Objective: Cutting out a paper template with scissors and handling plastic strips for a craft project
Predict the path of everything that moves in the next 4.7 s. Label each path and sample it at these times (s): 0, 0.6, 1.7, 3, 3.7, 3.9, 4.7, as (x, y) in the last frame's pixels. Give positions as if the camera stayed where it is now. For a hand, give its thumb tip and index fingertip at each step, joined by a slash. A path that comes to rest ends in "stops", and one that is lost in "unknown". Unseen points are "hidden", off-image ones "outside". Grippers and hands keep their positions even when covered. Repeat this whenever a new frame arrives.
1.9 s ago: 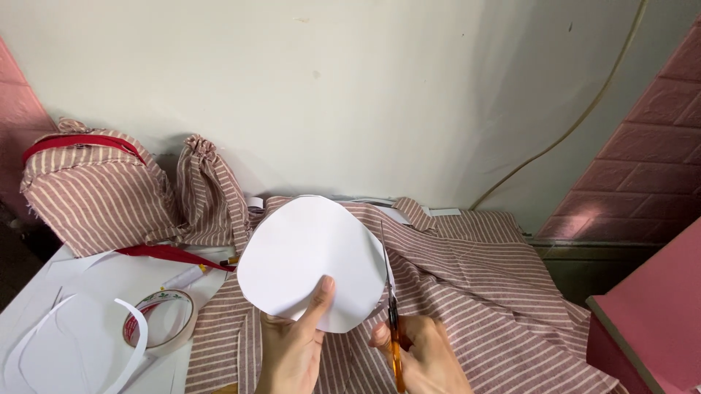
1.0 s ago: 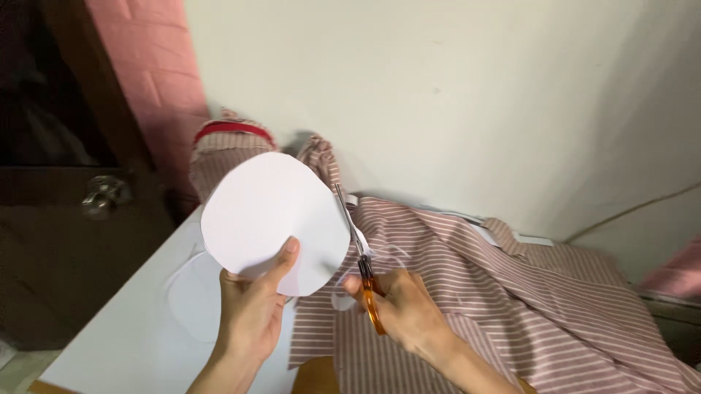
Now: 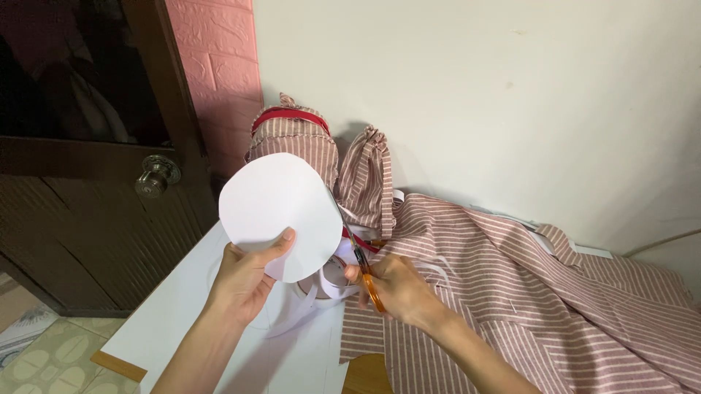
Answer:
white oval paper template: (280, 217) (285, 230) (589, 342) (560, 335) (555, 342) (530, 351) (533, 359)
orange-handled scissors: (360, 258) (531, 254) hidden (626, 393) stops
curved white strips: (298, 302) (298, 302) (298, 302) (278, 162) (254, 201) (262, 204) (289, 263)
left hand: (293, 234)/(285, 214) (290, 251)/(280, 217) (354, 262)/(319, 248) (240, 166)/(236, 180) (233, 185)/(223, 197) (236, 188)/(226, 199) (287, 232)/(288, 242)
right hand: (341, 267)/(364, 310) (515, 327)/(578, 240) (631, 350)/(621, 331) outside/(590, 346) (591, 346)/(574, 328) (569, 347)/(568, 328) (301, 263)/(305, 265)

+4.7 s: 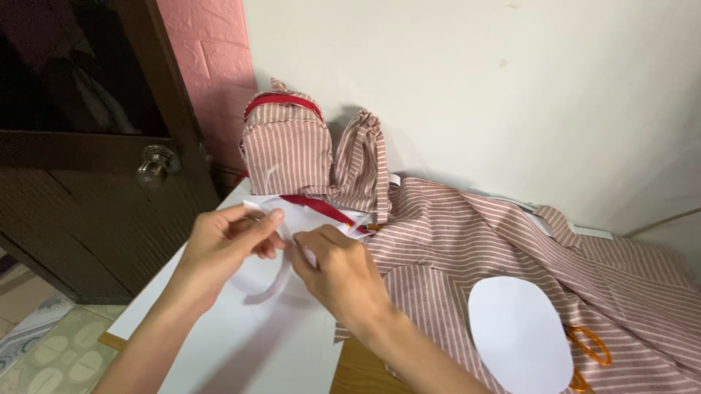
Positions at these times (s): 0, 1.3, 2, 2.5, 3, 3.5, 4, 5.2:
curved white strips: (276, 246) (350, 221) (390, 250) (424, 271) (459, 226) (487, 218) (590, 193) (288, 238)
thin thread: hidden (256, 298) (247, 240) (248, 224) hidden hidden hidden (119, 323)
left hand: (280, 218)/(282, 228) (239, 235)/(243, 238) (260, 192)/(262, 213) (238, 156)/(248, 173) (273, 194)/(282, 205) (313, 189)/(317, 207) (277, 194)/(284, 201) (171, 229)/(195, 250)
right hand: (294, 248)/(298, 250) (361, 202)/(361, 211) (430, 202)/(416, 199) (458, 241)/(443, 233) (520, 193)/(519, 192) (517, 174)/(502, 172) (597, 187)/(617, 172) (310, 252)/(315, 240)

